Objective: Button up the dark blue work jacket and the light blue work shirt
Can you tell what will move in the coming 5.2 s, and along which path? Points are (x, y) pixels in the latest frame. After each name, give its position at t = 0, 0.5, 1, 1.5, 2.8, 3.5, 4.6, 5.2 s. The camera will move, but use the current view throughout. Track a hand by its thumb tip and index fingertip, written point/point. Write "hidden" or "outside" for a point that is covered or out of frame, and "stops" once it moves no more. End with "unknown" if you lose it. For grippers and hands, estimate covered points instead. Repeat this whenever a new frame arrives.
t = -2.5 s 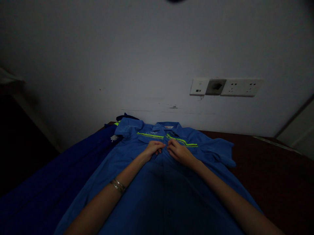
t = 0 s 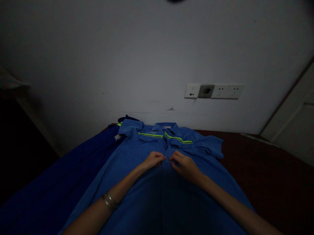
left hand: (167, 158)/(164, 163) (167, 158)/(164, 162) (166, 161)/(162, 163) (166, 161)/(162, 163) (165, 158)/(164, 160) (167, 160)/(162, 163) (167, 158)/(164, 161) (165, 151)/(164, 158)

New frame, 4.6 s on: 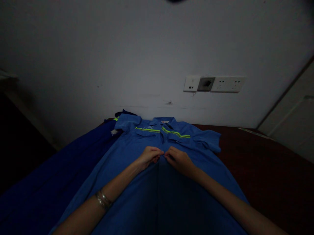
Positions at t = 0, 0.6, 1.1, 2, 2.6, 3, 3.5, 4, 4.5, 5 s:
light blue work shirt: (160, 170) (160, 170) (160, 170) (160, 170) (161, 166) (162, 165) (161, 161) stops
left hand: (164, 152)/(161, 155) (162, 146)/(161, 153) (162, 152)/(163, 154) (169, 160)/(165, 163) (164, 139)/(160, 144) (162, 141)/(158, 147) stops
right hand: (167, 157)/(166, 157) (166, 157)/(166, 154) (168, 157)/(170, 159) (175, 144)/(177, 148) (170, 127)/(172, 131) (167, 140)/(171, 142) (164, 150)/(164, 149) (164, 150)/(163, 150) stops

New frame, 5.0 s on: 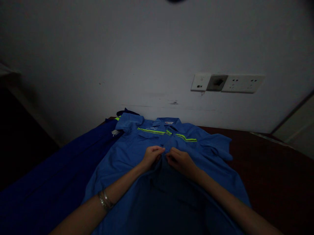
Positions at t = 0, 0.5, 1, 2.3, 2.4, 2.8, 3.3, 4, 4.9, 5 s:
left hand: (166, 149)/(163, 153) (165, 148)/(163, 153) (165, 148)/(164, 154) (165, 154)/(166, 153) (165, 154)/(166, 153) (166, 154)/(166, 153) (165, 155)/(166, 154) (165, 155)/(166, 155) (163, 148)/(163, 150) (169, 153)/(167, 155)
right hand: (169, 158)/(168, 158) (169, 155)/(167, 155) (169, 156)/(168, 156) (171, 154)/(164, 149) (171, 156)/(164, 151) (171, 155)/(168, 153) (171, 155)/(169, 154) (172, 154)/(171, 155) (183, 142)/(181, 140) (185, 141)/(182, 139)

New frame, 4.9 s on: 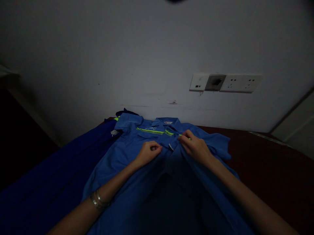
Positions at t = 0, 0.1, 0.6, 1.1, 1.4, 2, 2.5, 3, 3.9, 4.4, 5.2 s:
left hand: (162, 148)/(162, 150) (167, 152)/(165, 155) (166, 152)/(164, 155) (164, 151)/(163, 154) (165, 152)/(164, 154) (165, 151)/(165, 153) (166, 151)/(167, 152) (165, 156)/(161, 158) (167, 160)/(161, 160) (164, 163)/(161, 162) (163, 164)/(161, 163)
right hand: (182, 142)/(179, 140) (183, 141)/(180, 139) (179, 144)/(173, 140) (167, 158)/(165, 156) (167, 157)/(165, 156) (167, 156)/(164, 154) (165, 157)/(164, 155) (166, 155)/(168, 156) (166, 157)/(167, 157) (166, 158)/(166, 160) (165, 159)/(166, 161)

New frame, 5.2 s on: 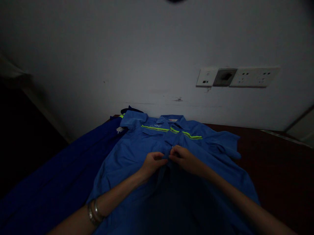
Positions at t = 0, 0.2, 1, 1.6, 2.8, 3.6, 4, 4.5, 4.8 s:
left hand: (169, 161)/(167, 160) (168, 160)/(166, 160) (160, 150)/(164, 154) (166, 156)/(164, 157) (164, 153)/(165, 156) (156, 148)/(159, 154) (156, 151)/(160, 156) (158, 153)/(162, 157) (159, 154)/(163, 159)
right hand: (171, 156)/(172, 158) (171, 156)/(171, 157) (166, 159)/(167, 156) (174, 155)/(169, 154) (174, 150)/(172, 152) (182, 122)/(186, 122) (179, 125)/(182, 124) (177, 121)/(181, 121) (183, 120)/(182, 120)

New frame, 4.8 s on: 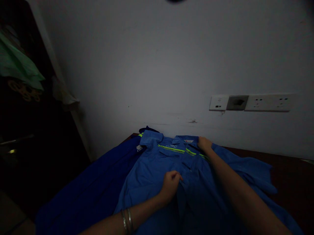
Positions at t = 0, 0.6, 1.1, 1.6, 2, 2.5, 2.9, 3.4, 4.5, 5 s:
light blue work shirt: (185, 189) (194, 197) (207, 221) outside outside outside hidden hidden (131, 169) (135, 185)
left hand: (178, 175)/(182, 182) (178, 160)/(180, 164) (192, 132)/(195, 129) (187, 121)/(185, 124) (184, 93)/(185, 96) (196, 74)/(197, 78) (199, 74)/(193, 82) (202, 82)/(220, 93) (153, 109)/(152, 116) (142, 143)/(141, 137)
right hand: (200, 142)/(200, 141) (215, 123)/(210, 120) (227, 106)/(217, 99) (240, 104)/(231, 97) (207, 121)/(208, 102) (206, 100)/(202, 94) (236, 24)/(242, 35) outside (179, 104)/(179, 103) (172, 123)/(178, 117)

